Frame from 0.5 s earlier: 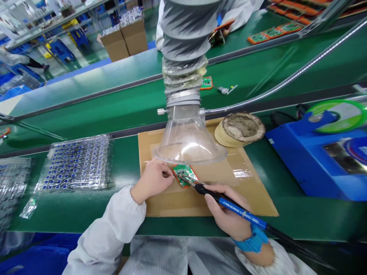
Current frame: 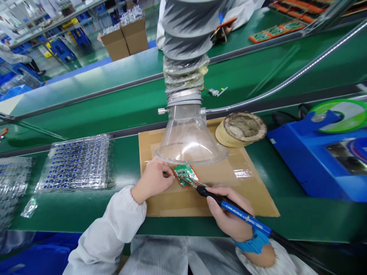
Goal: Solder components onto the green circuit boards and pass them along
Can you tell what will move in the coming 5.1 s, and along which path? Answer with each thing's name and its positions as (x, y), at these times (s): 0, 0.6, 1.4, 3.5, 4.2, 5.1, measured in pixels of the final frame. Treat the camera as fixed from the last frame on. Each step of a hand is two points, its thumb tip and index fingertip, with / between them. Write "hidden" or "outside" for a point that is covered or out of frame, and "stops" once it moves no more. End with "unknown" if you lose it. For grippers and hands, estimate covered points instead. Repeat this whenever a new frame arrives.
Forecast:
blue and black soldering iron: (231, 207) (229, 207) (286, 188) (232, 184) (222, 192) (207, 195)
green circuit board with orange rim: (186, 175) (186, 175) (186, 177) (57, 128) stops
green circuit board with orange rim: hidden hidden hidden (178, 166) (188, 187) (182, 190)
left hand: (171, 177)/(173, 182) (172, 177)/(173, 182) (171, 180)/(169, 183) (165, 169)/(167, 164) (192, 217)/(181, 187) (76, 156)/(81, 154)
right hand: (209, 195)/(208, 192) (206, 194)/(206, 192) (258, 168)/(267, 158) (215, 182)/(214, 171) (204, 186)/(203, 173) (195, 194)/(193, 178)

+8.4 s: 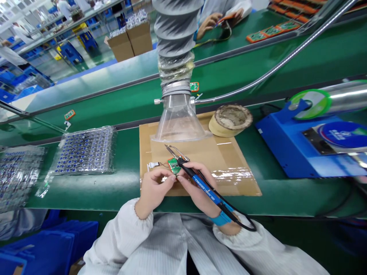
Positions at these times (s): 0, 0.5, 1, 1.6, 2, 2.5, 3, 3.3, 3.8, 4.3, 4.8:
blue and black soldering iron: (198, 180) (197, 180) (195, 179) (206, 180) (221, 190) (212, 191) (211, 191) (212, 192) (210, 192) (224, 193) (217, 192)
left hand: (176, 176)/(174, 180) (174, 174)/(172, 178) (174, 177)/(175, 181) (168, 170)/(168, 174) stops
right hand: (179, 176)/(184, 167) (179, 176)/(182, 166) (177, 174)/(181, 166) (187, 172)/(191, 164) (202, 182)/(202, 179) (195, 183)/(195, 180) (193, 183)/(193, 181) (194, 183)/(194, 180) (193, 184)/(193, 181) (202, 183)/(203, 179) (198, 185)/(198, 181)

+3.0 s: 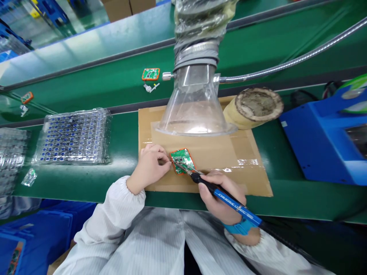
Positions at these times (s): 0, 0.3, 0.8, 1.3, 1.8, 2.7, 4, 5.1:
blue and black soldering iron: (221, 194) (224, 195) (220, 195) (237, 197) (229, 195) (265, 181) (256, 175) (197, 176)
green circuit board with orange rim: (182, 161) (182, 161) (182, 161) (182, 161) (182, 161) (147, 132) (38, 83) (38, 83)
green circuit board with orange rim: (151, 74) (151, 74) (151, 74) (151, 74) (151, 74) (151, 74) (132, 119) (172, 158)
left hand: (169, 163)/(168, 167) (169, 163)/(167, 168) (169, 163)/(167, 168) (169, 163)/(168, 168) (169, 163)/(168, 168) (140, 118)/(136, 121) (104, 112)/(107, 114) (137, 149)/(139, 147)
right hand: (200, 182)/(201, 180) (201, 182)/(202, 180) (199, 184)/(201, 181) (210, 183)/(212, 179) (205, 184)/(206, 181) (245, 168)/(254, 157) (233, 167)/(239, 156) (186, 172)/(187, 157)

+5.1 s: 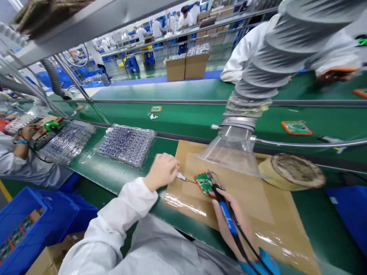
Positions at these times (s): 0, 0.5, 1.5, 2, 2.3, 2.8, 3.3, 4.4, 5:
blue and black soldering iron: (225, 210) (222, 211) (223, 207) (223, 208) (222, 208) (226, 209) (235, 200) (253, 217) (251, 220)
left hand: (174, 165)/(174, 165) (128, 134)/(127, 136) (130, 135)/(128, 136) (133, 135)/(130, 137) (131, 136)/(131, 135) (156, 142)/(153, 144) (211, 193)/(202, 195) (193, 183)/(192, 188) (194, 183)/(193, 187)
right hand: (216, 201)/(218, 190) (210, 205)/(212, 191) (213, 200)/(214, 189) (212, 201)/(214, 189) (213, 200)/(214, 189) (214, 201)/(217, 190) (214, 192)/(221, 184) (232, 203)/(232, 198) (231, 206)/(232, 205)

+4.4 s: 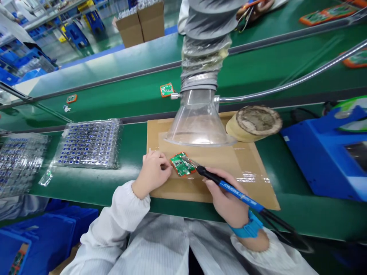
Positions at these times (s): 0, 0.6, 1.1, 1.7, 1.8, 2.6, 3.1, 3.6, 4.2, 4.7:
blue and black soldering iron: (226, 186) (225, 189) (224, 190) (222, 188) (223, 188) (221, 189) (231, 191) (255, 193) (248, 192) (247, 193)
green circuit board with orange rim: (182, 164) (183, 160) (183, 158) (183, 155) (184, 156) (183, 156) (183, 156) (186, 154) (92, 90) (92, 90)
green circuit board with orange rim: (167, 90) (167, 90) (167, 90) (167, 90) (167, 90) (167, 90) (167, 90) (167, 90) (112, 96) (153, 123)
left hand: (169, 167)/(169, 173) (170, 167)/(170, 172) (171, 165)/(170, 172) (170, 165)/(170, 171) (170, 165)/(170, 171) (170, 165)/(170, 171) (170, 165)/(169, 171) (168, 165)/(168, 168) (125, 107)/(122, 104) (139, 132)/(138, 132)
right hand: (206, 178)/(206, 172) (206, 181)/(207, 179) (205, 182)/(205, 179) (203, 180)/(203, 178) (203, 180)/(204, 178) (203, 181)/(204, 179) (210, 183)/(211, 180) (231, 182)/(233, 180) (226, 182)/(228, 179) (224, 181)/(226, 179)

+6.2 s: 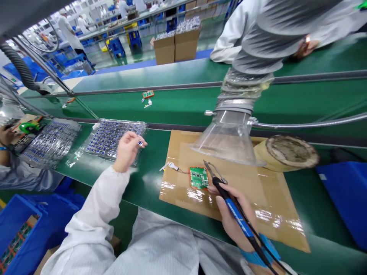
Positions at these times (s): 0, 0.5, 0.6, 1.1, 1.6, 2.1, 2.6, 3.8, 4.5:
blue and black soldering iron: (232, 205) (228, 197) (225, 196) (227, 196) (224, 197) (217, 197) (221, 192) (225, 192) (244, 211)
green circuit board with orange rim: (199, 178) (214, 174) (211, 172) (215, 175) (215, 175) (214, 172) (214, 167) (208, 165) (208, 167)
small blue component: (140, 144) (157, 157) (160, 160) (178, 176) hidden hidden hidden hidden hidden
left hand: (141, 140)/(137, 139) (202, 189)/(198, 189) (200, 195)/(200, 194) (183, 182)/(186, 169) (187, 187)/(186, 189) (194, 189)/(193, 194) (195, 185)/(192, 188) (187, 172)/(185, 177) (188, 175)/(187, 179)
right hand: (214, 196)/(216, 184) (212, 187)/(215, 179) (206, 188)/(212, 178) (207, 187)/(214, 179) (205, 188)/(212, 179) (197, 188)/(203, 180) (200, 183)/(207, 177) (206, 182)/(213, 175) (223, 198)/(223, 194)

